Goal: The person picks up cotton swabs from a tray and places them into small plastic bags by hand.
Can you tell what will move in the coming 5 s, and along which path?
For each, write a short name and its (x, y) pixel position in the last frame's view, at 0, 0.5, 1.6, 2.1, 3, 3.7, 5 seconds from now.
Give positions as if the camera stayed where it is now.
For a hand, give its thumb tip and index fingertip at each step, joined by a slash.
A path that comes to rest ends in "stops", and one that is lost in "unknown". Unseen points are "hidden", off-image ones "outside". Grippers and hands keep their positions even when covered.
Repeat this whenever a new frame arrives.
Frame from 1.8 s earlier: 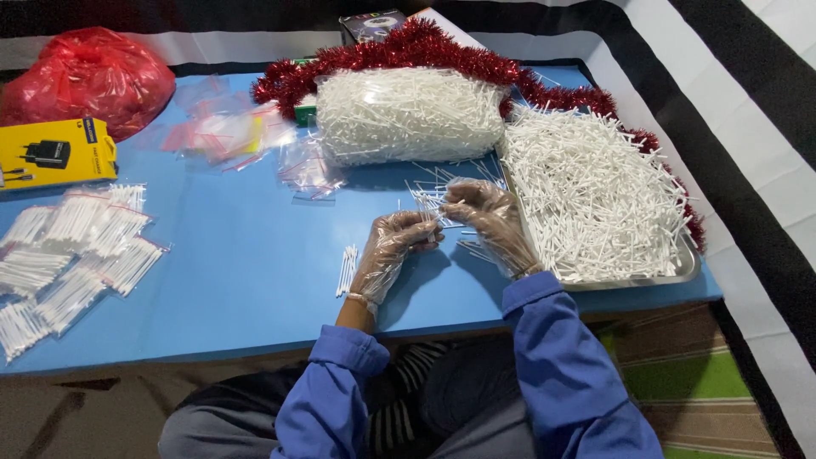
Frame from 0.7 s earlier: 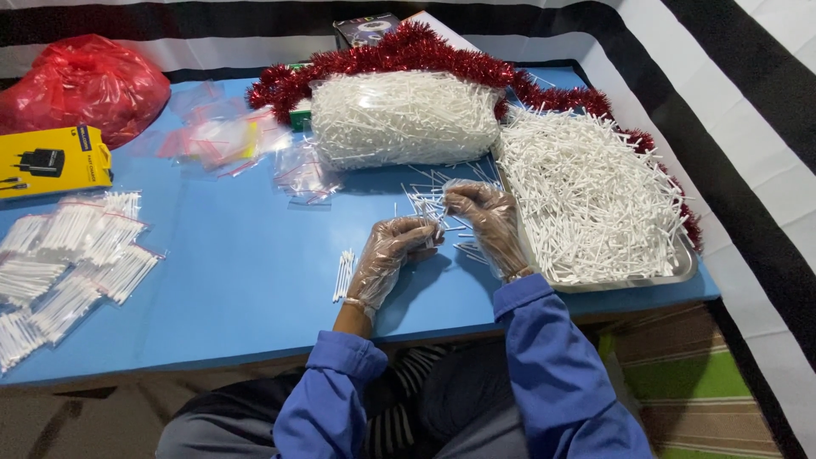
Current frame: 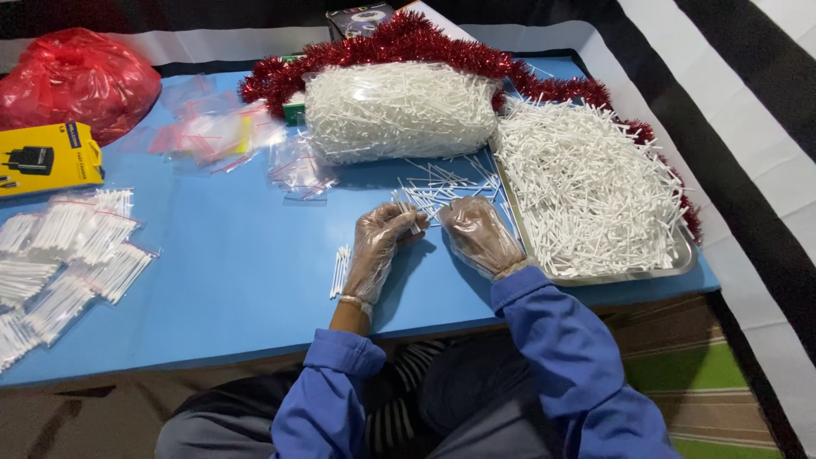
small bunch of white cotton swabs: (408, 215) (396, 207) (415, 214) (418, 213) (415, 200) (417, 198) (391, 261)
left hand: (415, 212)/(414, 208) (401, 202)/(399, 201) (416, 207)/(412, 203) (424, 206)/(418, 206) (424, 200)/(420, 202) (431, 193)/(428, 195) (347, 236)/(349, 223)
right hand: (455, 231)/(447, 224) (454, 222)/(451, 222) (430, 216)/(426, 212) (423, 211)/(424, 208) (412, 212)/(412, 209) (418, 213)/(411, 212) (395, 248)/(389, 246)

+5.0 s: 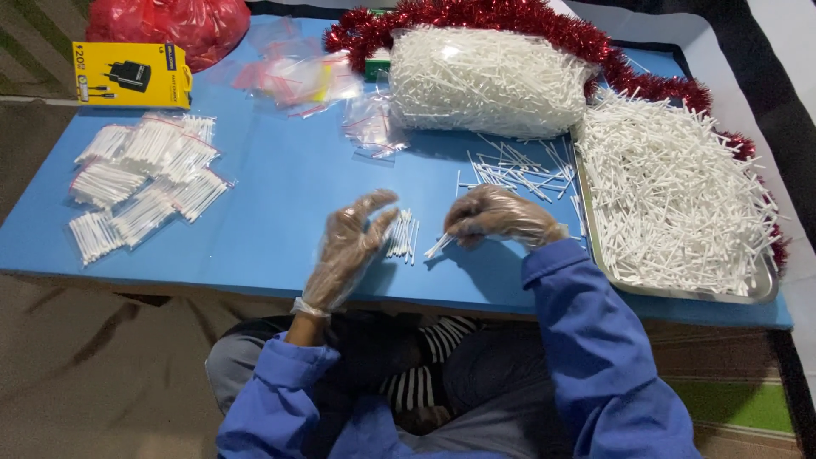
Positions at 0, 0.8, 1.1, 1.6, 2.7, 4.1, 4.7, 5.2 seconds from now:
small bunch of white cotton swabs: (440, 245) (423, 235) (409, 233) hidden hidden hidden hidden hidden
small bunch of white cotton swabs: hidden hidden hidden hidden (510, 193) (504, 193) (495, 177) (525, 191)
left hand: (406, 212)/(409, 198) (430, 259)/(420, 223) (421, 265)/(409, 222) (448, 252)/(436, 217) (517, 189)/(509, 183) (507, 187)/(506, 178) (500, 172)/(503, 168) (534, 199)/(541, 197)
right hand: (447, 232)/(441, 229) (432, 242)/(419, 220) (419, 232)/(404, 216) (509, 207)/(511, 190) (516, 200)/(513, 199) (498, 209)/(495, 200) (515, 204)/(510, 197) (530, 187)/(531, 178)

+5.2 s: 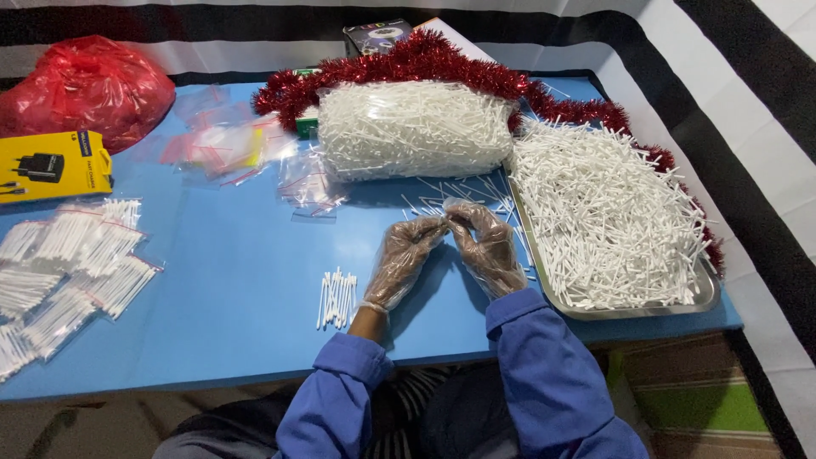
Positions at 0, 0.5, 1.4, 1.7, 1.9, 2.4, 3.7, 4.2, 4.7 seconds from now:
small bunch of white cotton swabs: (444, 222) (442, 221) (420, 210) (417, 209) (419, 210) (429, 214) (447, 217) (428, 208) (421, 206)
left hand: (450, 229)/(457, 226) (450, 229)/(457, 234) (427, 212)/(430, 210) (426, 211)/(430, 212) (429, 214)/(429, 211) (437, 219)/(430, 211) (450, 215)/(449, 209) (435, 214)/(431, 206) (433, 213)/(430, 207)
right hand: (449, 217)/(448, 208) (443, 219)/(443, 211) (464, 230)/(464, 234) (466, 227)/(465, 233) (456, 220)/(453, 220) (442, 229)/(437, 232) (460, 216)/(455, 205) (445, 235)/(451, 227) (456, 216)/(455, 201)

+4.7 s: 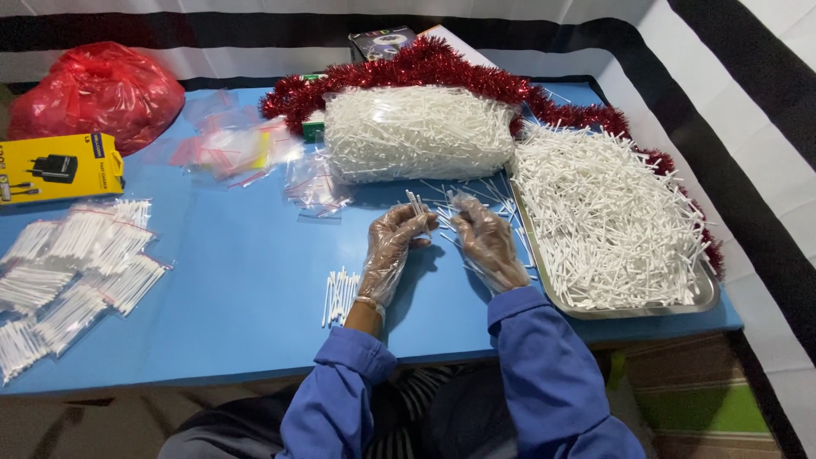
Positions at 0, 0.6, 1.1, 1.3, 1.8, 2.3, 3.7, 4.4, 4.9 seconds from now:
small bunch of white cotton swabs: (418, 209) (428, 211) (405, 205) (404, 206) (413, 207) (416, 203) (442, 219) (431, 223) (432, 224)
left hand: (430, 216)/(427, 210) (437, 219)/(438, 209) (412, 206)/(413, 198) (410, 206)/(411, 197) (422, 212)/(421, 201) (425, 213)/(420, 200) (451, 227)/(441, 204) (446, 234)/(447, 204) (441, 231)/(436, 191)
right hand: (454, 220)/(453, 205) (455, 209)/(450, 187) (421, 226)/(421, 217) (427, 228)/(429, 230) (420, 228)/(426, 231) (430, 226)/(434, 230) (439, 216)/(444, 177) (447, 239)/(431, 212) (432, 223)/(433, 213)

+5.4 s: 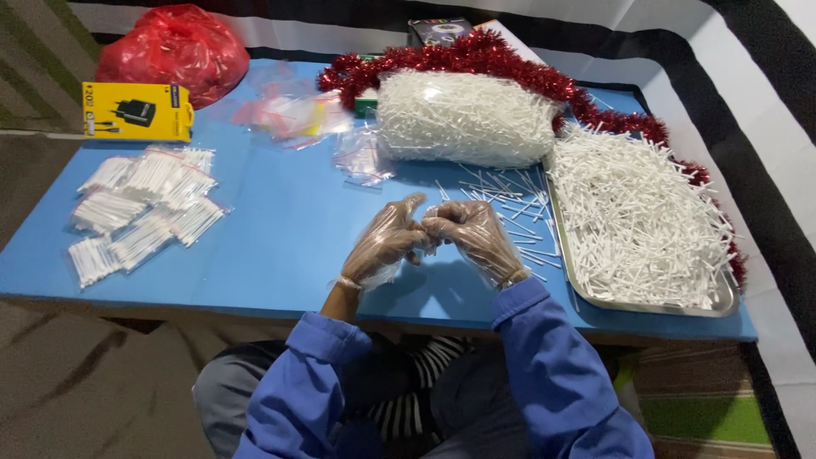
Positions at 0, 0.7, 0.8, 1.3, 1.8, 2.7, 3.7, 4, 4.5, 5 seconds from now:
small bunch of white cotton swabs: (427, 229) (407, 253) (403, 256) (399, 253) (400, 271) stops
left hand: (439, 239)/(429, 197) (378, 246)/(383, 233) (388, 255)/(389, 238) (395, 278)/(396, 247) (353, 188)/(349, 183) (354, 177)/(345, 158) (347, 176)/(339, 157) (344, 178)/(337, 158) (342, 186)/(342, 163) (355, 183)/(342, 165)
right hand: (412, 222)/(417, 221) (399, 247)/(410, 252) (401, 252)/(409, 252) (409, 250)/(415, 245) (401, 183)/(405, 187) (370, 155)/(369, 150) (353, 148)/(372, 152) (349, 151)/(349, 129) (359, 158)/(360, 149) (369, 143)/(371, 146)

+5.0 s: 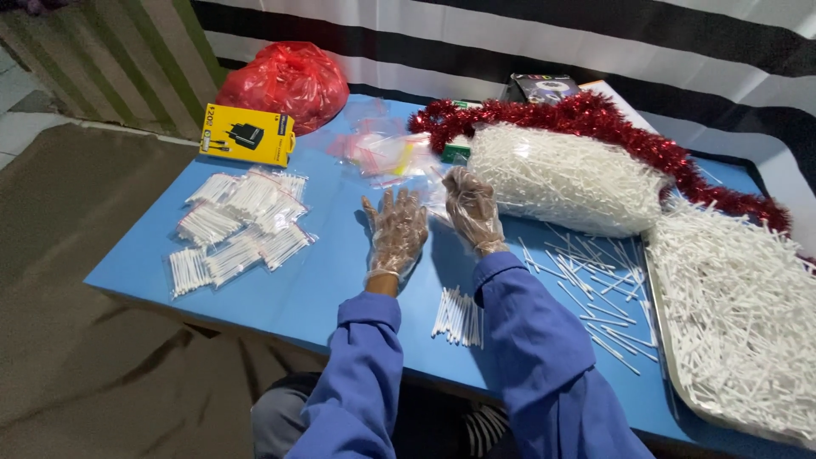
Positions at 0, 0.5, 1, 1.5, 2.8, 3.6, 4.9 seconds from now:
small clear zip bag: (437, 199) (471, 198) (498, 218) (505, 219) (493, 211) (511, 220) (503, 220)
left hand: (429, 215)/(418, 195) (473, 207)/(467, 198) (501, 215)/(505, 207) (513, 215)/(509, 191) (494, 207)/(476, 189) (518, 226)/(514, 215) (515, 226)/(515, 223)
right hand: (446, 179)/(447, 181) (484, 196)/(485, 198) (500, 233)/(492, 220) (514, 218)/(512, 222) (517, 222)/(516, 222) (516, 223)/(510, 223) (500, 232)/(497, 227)

